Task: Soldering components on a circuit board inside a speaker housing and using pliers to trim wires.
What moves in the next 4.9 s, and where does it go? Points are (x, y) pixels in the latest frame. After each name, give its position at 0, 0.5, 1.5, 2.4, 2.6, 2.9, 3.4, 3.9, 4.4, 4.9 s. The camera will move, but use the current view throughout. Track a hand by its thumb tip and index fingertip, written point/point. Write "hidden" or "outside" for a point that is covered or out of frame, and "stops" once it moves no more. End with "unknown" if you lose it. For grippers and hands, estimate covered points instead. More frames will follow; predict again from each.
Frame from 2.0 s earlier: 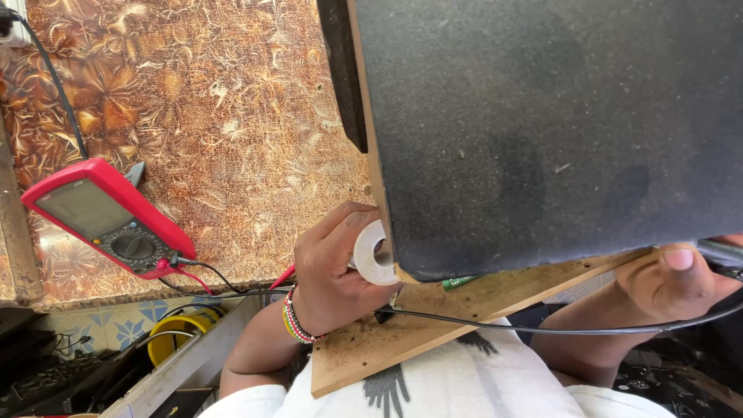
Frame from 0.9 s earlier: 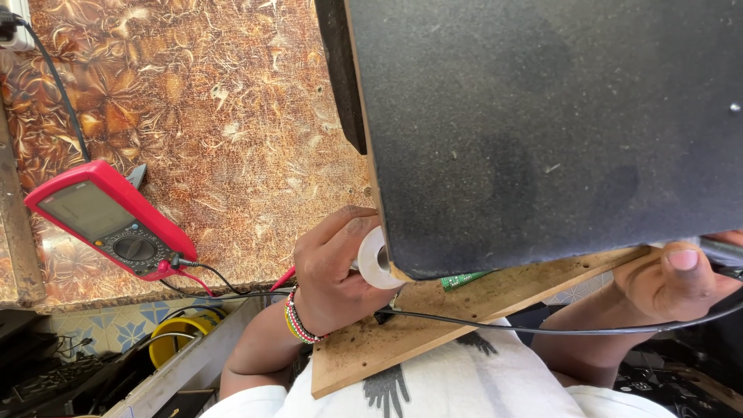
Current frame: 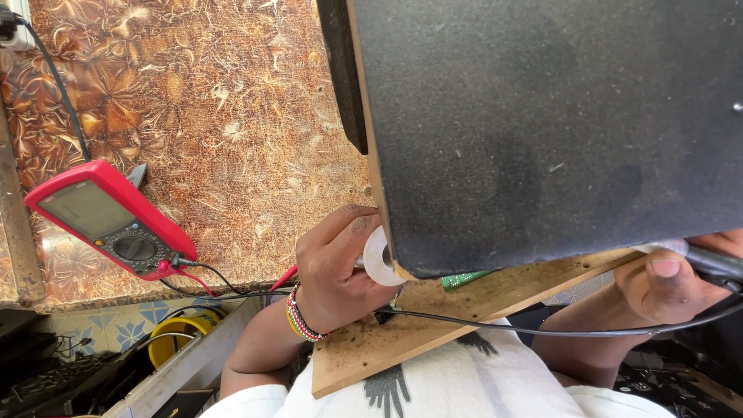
white solder wire spool: (383, 257) (385, 257) (387, 266) (389, 266) (390, 266) (390, 265) (314, 278) (235, 178) (216, 178) (222, 177)
soldering iron: (694, 257) (671, 270) (692, 262) (684, 263) (680, 263) (678, 268) (702, 273) (721, 269) (676, 273) (692, 280)
left hand: (409, 245)/(402, 229) (411, 243)/(399, 233) (414, 256)/(399, 229) (412, 262)/(399, 228) (413, 260)/(389, 235) (416, 260)/(392, 234) (358, 266)/(340, 242) (257, 173)/(226, 170) (254, 185)/(187, 154) (375, 360)/(271, 194)
right hand: (666, 256)/(681, 245) (650, 281)/(670, 249) (710, 270)/(684, 271) (682, 264)/(671, 246) (674, 267)/(670, 243) (668, 267)/(672, 238) (724, 286)/(706, 250) (709, 287)/(701, 244) (642, 271)/(652, 238) (731, 260)/(714, 215)

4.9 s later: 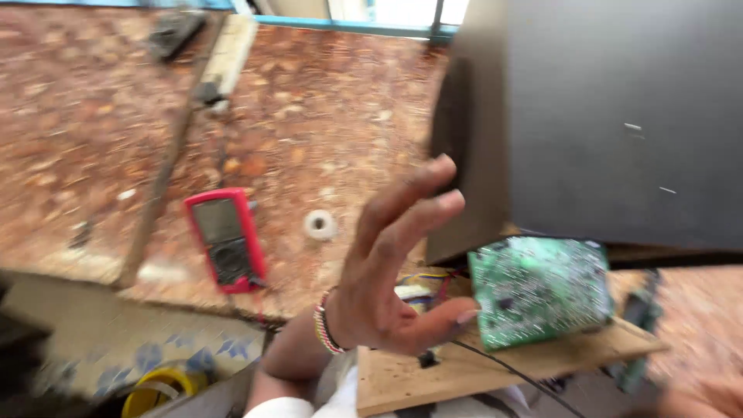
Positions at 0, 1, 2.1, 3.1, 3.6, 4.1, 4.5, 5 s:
soldering iron: (706, 399) (736, 404) (736, 364) (741, 367) (736, 365) (738, 365) (736, 364) (732, 362)
left hand: (471, 306)/(448, 202) (512, 239)/(507, 195) (524, 245)/(510, 198) (523, 250)/(517, 193) (525, 246)/(521, 187) (528, 251)/(526, 190) (525, 250)/(526, 190) (529, 253)/(537, 189)
right hand: outside/(726, 354) outside/(711, 374) outside/(715, 337) outside/(720, 346) outside/(718, 342) outside/(723, 340) outside/(718, 340) outside/(726, 346)

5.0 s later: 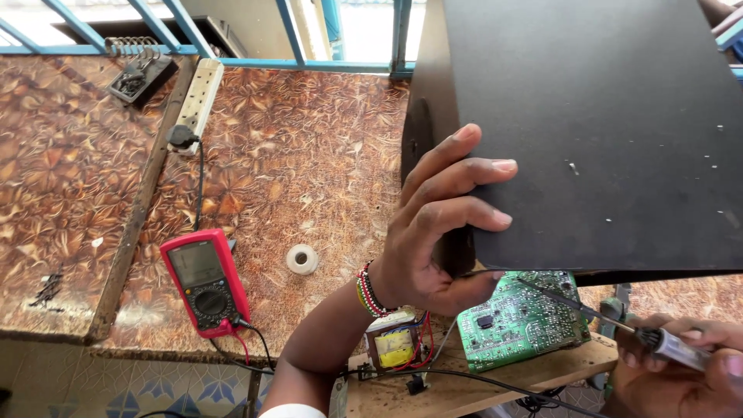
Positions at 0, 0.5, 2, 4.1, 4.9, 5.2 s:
soldering iron: (694, 355) (698, 359) (642, 349) hidden (655, 343) (652, 345)
left hand: (499, 275)/(499, 216) (489, 272)/(493, 214) (479, 280)/(482, 222) (494, 272)/(504, 212) (494, 265)/(487, 215) (493, 264)/(483, 217)
right hand: (724, 352)/(688, 341) (737, 370)/(704, 352) (642, 342)/(631, 320) unknown

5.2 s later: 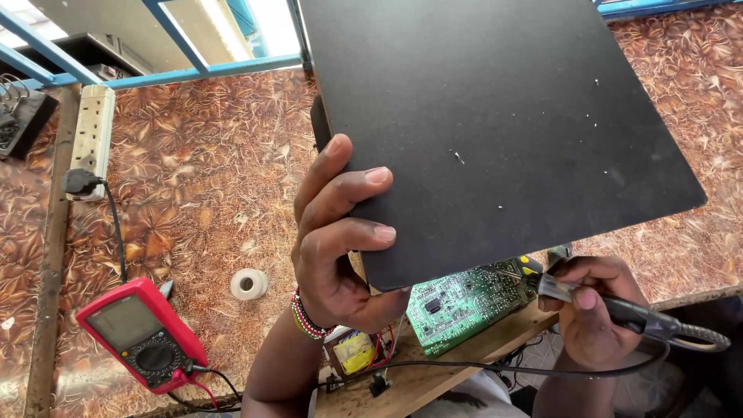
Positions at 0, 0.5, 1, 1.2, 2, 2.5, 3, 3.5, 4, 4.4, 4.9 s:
soldering iron: (589, 300) (592, 298) (590, 304) (588, 303) (591, 293) (586, 290) (588, 292) (594, 297) (584, 288) (628, 309) (634, 332)
left hand: (403, 282)/(382, 235) (400, 284)/(386, 236) (405, 290)/(377, 243) (404, 287)/(377, 246) (403, 283)/(375, 247) (400, 290)/(375, 241) (403, 289)/(374, 243) outside/(320, 303) outside/(361, 395) outside/(362, 384) (333, 415)/(358, 379)
right hand: (583, 290)/(570, 273) (586, 288)/(574, 273) (583, 295)/(577, 275) (580, 292)/(580, 280) (584, 287)/(571, 272) (579, 283)/(558, 268) (581, 286)/(560, 269) (585, 288)/(563, 274) (580, 281)/(553, 269) (620, 295)/(596, 289) (651, 335)/(620, 310)

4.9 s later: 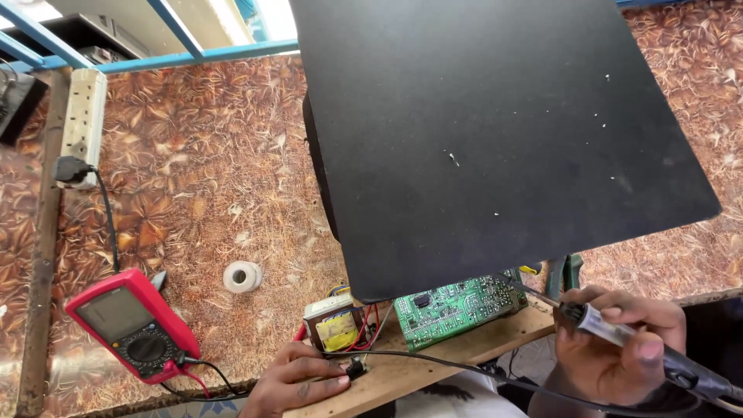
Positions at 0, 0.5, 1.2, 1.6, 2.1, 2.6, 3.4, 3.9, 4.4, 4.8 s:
soldering iron: (633, 338) (622, 328) (598, 312) (593, 309) (598, 313) (590, 322) (580, 343) (574, 332) (555, 345) (560, 343)
left hand: (322, 412)/(349, 374) (323, 393)/(349, 375) outside (330, 417)/(363, 405) outside outside outside (317, 410)/(330, 408) (325, 416)/(303, 407) (322, 401)/(351, 396)
right hand: (651, 343)/(620, 314) (629, 326)/(602, 305) (592, 304)/(575, 287) (582, 297)/(573, 286) (587, 302)/(585, 293) (576, 318)/(576, 302) (552, 340)/(548, 334) (551, 330)/(544, 326) (535, 342)/(524, 350) (546, 350)/(527, 350)

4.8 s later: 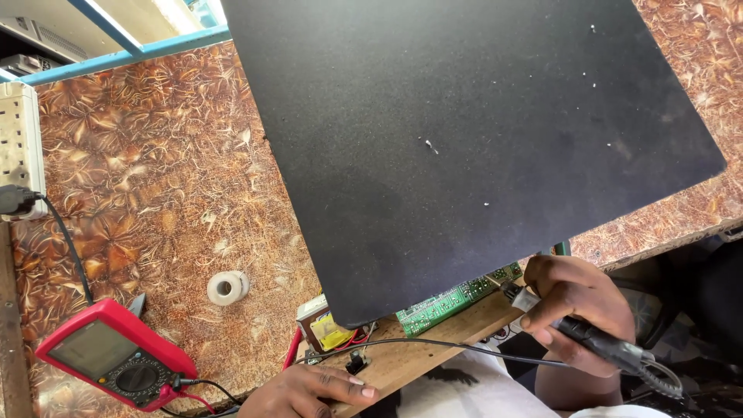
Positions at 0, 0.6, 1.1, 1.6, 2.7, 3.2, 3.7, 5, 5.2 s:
white solder wire spool: (228, 288) (228, 288) (228, 288) (228, 288) (228, 288) (228, 288) (229, 289) (308, 369) (302, 372)
soldering iron: (563, 322) (568, 328) (560, 340) (615, 329) (597, 309) (582, 294) (590, 293) (590, 297) (592, 303)
left hand: (329, 408)/(358, 397) outside outside outside outside outside/(284, 405) (241, 288)/(221, 272) (353, 376)/(348, 350) (341, 374)/(334, 345)
right hand: (549, 331)/(531, 333) (545, 328)/(531, 328) (540, 343)/(523, 342) (586, 326)/(579, 316) (584, 307)/(573, 291) (572, 294)/(559, 272) (577, 287)/(566, 271) (581, 289)/(571, 276) (580, 294)/(570, 281)

